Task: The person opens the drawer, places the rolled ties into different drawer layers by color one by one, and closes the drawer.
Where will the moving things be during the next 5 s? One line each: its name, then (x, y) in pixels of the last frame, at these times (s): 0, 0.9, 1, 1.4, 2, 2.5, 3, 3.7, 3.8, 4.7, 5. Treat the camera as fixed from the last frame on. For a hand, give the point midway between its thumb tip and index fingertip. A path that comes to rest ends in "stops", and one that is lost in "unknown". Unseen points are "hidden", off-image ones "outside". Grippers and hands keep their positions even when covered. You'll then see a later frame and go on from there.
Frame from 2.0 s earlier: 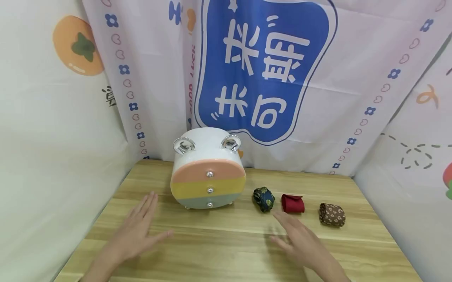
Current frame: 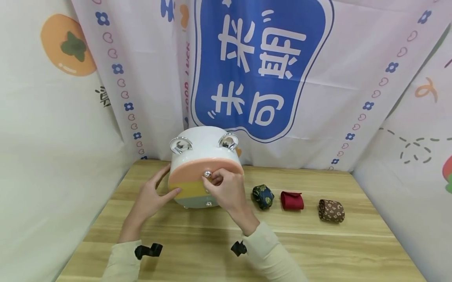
peach-pink drawer with silver knob: (207, 170) (206, 172) (206, 173) (207, 177) (207, 182) (208, 185) (207, 186) (208, 189) stops
right hand: (200, 179) (200, 182) (201, 183) (201, 188) (202, 195) (202, 199) (202, 202) (204, 205) (204, 206) (206, 209) (212, 211)

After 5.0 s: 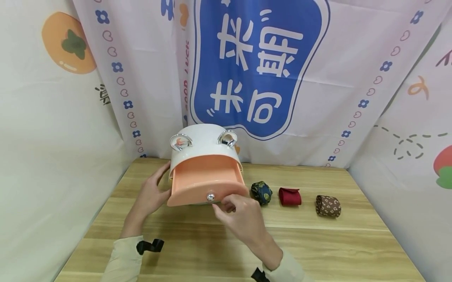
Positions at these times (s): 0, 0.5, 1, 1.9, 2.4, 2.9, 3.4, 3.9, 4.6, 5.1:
right hand: (212, 207) (231, 208) (260, 211) (302, 219) (319, 216) (327, 209) (325, 209) (322, 211) stops

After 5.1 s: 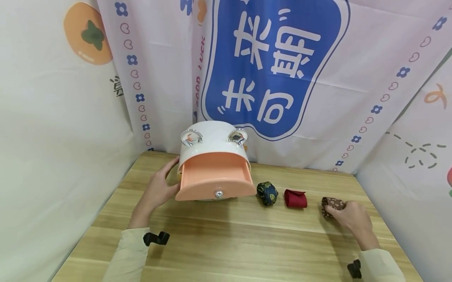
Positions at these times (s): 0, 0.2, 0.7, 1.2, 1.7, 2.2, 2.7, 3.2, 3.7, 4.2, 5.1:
rolled brown floral tie: (334, 208) (334, 207) (335, 207) (333, 202) (327, 198) (319, 193) (308, 187) (296, 183) (286, 179) (277, 172) (263, 164)
right hand: (328, 212) (328, 211) (328, 211) (327, 207) (322, 201) (314, 196) (304, 191) (290, 187) (283, 184) (273, 179) (261, 169)

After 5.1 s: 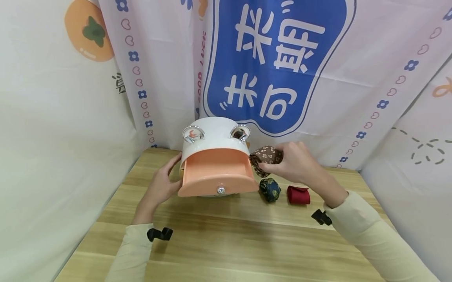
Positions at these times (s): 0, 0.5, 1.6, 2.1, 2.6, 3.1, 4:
rolled brown floral tie: (266, 161) (253, 158) (234, 158) (228, 160) (225, 162) (221, 162) (220, 162)
right hand: (263, 166) (250, 163) (231, 164) (226, 166) (222, 168) (219, 169) (223, 169)

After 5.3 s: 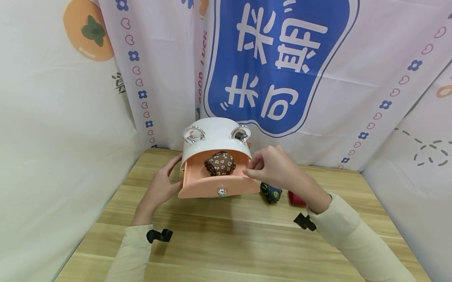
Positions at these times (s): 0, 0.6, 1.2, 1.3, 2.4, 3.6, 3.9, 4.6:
peach-pink drawer with silver knob: (219, 183) (219, 183) (219, 183) (219, 183) (219, 183) (218, 179) (218, 176) (218, 172)
right hand: (241, 174) (239, 186) (227, 202) (225, 203) (210, 202) (209, 195) (209, 194) (209, 188)

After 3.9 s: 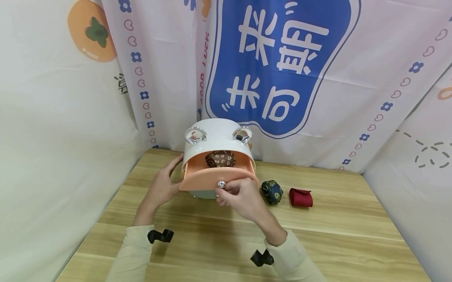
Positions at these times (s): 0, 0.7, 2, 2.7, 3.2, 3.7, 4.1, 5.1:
peach-pink drawer with silver knob: (220, 177) (220, 172) (219, 163) stops
right hand: (211, 194) (211, 188) (210, 176) (210, 174) (212, 178) (214, 186) stops

